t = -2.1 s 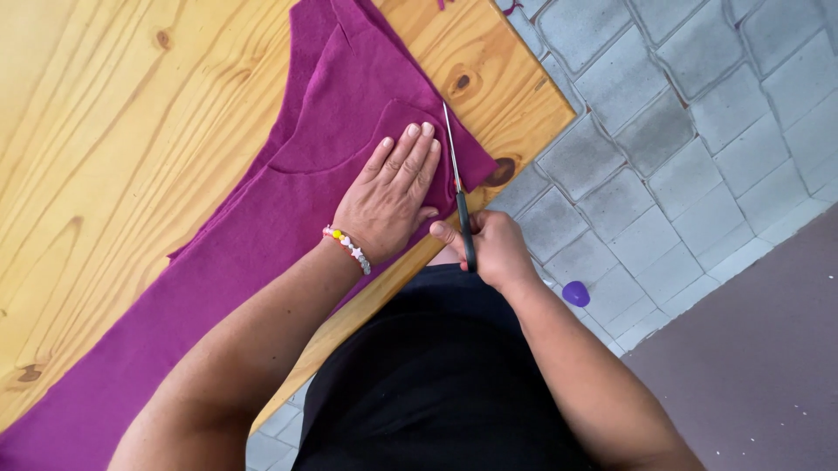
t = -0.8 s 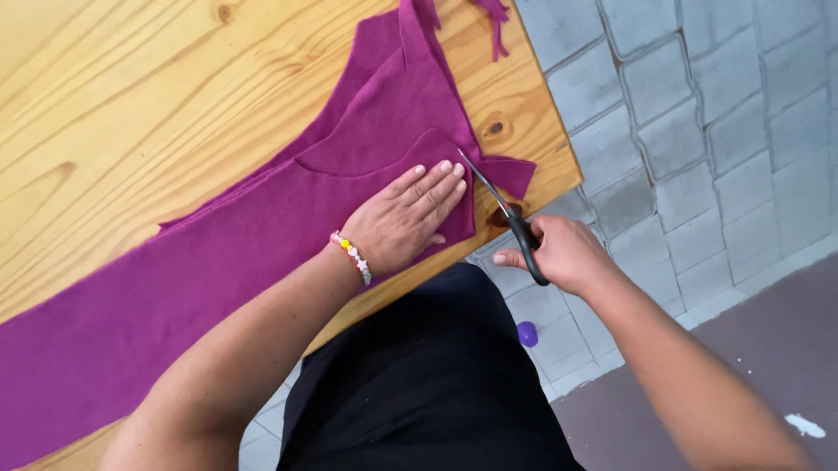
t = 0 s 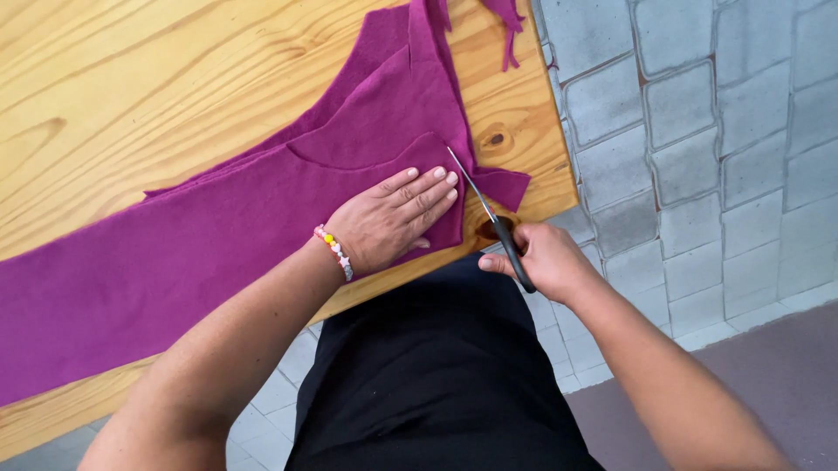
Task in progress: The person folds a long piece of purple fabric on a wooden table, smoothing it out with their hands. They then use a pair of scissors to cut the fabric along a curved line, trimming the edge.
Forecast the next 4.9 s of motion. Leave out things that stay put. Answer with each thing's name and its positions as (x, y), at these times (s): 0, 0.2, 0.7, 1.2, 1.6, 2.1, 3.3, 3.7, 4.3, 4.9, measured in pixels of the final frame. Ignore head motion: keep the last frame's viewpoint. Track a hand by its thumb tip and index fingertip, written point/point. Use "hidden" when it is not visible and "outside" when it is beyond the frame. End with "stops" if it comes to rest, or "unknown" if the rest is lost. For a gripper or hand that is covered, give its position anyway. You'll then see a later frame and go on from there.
black-handled scissors: (495, 221) (498, 217) (497, 213) (493, 208) (490, 208) (489, 207) (481, 195) (473, 189) (466, 181) (461, 173)
right hand: (472, 263)/(513, 266) (478, 261)/(518, 266) (479, 261)/(517, 261) (474, 253)/(520, 254) (471, 253)/(512, 253) (468, 253)/(514, 251) (466, 241)/(510, 242) (456, 235)/(503, 237) (451, 230)/(501, 230) (446, 224)/(496, 225)

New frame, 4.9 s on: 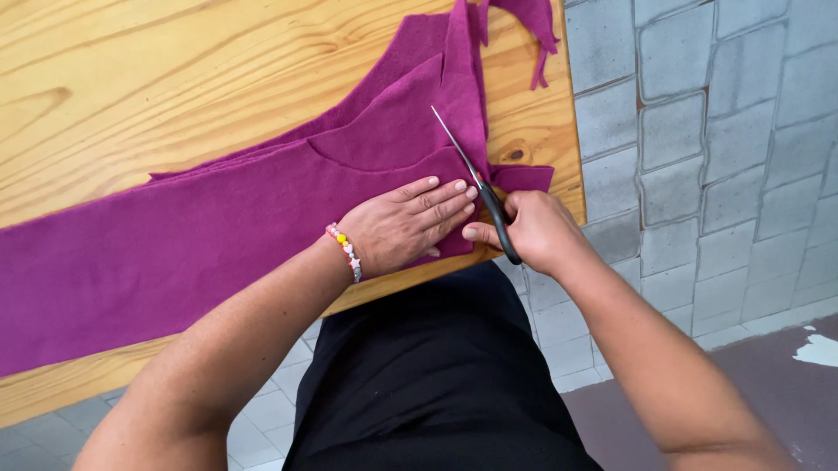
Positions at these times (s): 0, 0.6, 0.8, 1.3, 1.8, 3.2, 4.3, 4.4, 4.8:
black-handled scissors: (481, 184) (526, 192) (542, 164) (516, 128) (515, 131) (510, 132) (486, 148) stops
left hand: (440, 256)/(471, 210) (439, 253)/(467, 203) (458, 252)/(462, 185) (465, 250)/(462, 182) (467, 249)/(464, 183) (468, 249)/(461, 183) (458, 239)/(470, 192) (463, 241)/(470, 191) (469, 247)/(470, 189)
right hand: (463, 234)/(510, 238) (524, 245)/(562, 221) (557, 223)/(599, 181) (558, 175)/(585, 109) (556, 173)/(588, 110) (547, 166)/(580, 111) (521, 184)/(550, 123) stops

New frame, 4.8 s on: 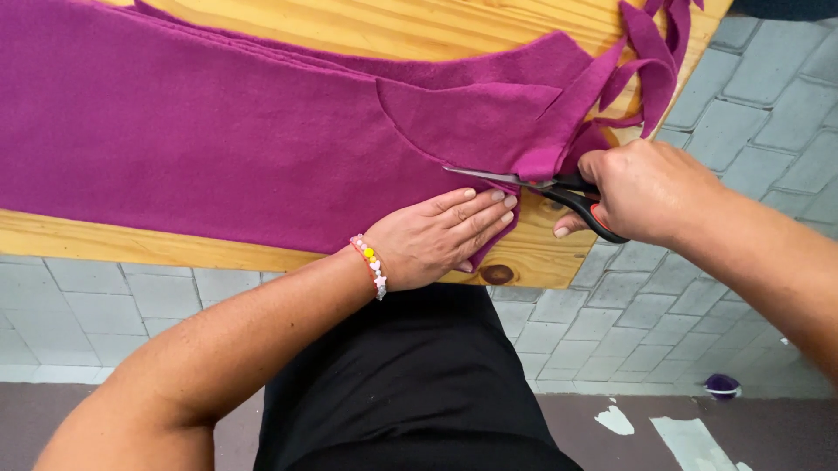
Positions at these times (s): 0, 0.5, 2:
black-handled scissors: (536, 186) (525, 193) (493, 200)
left hand: (476, 268)/(511, 217) (428, 276)/(466, 233) (392, 253)/(435, 203)
right hand: (554, 235)/(608, 199) (537, 247)/(592, 206) (487, 257)/(549, 240)

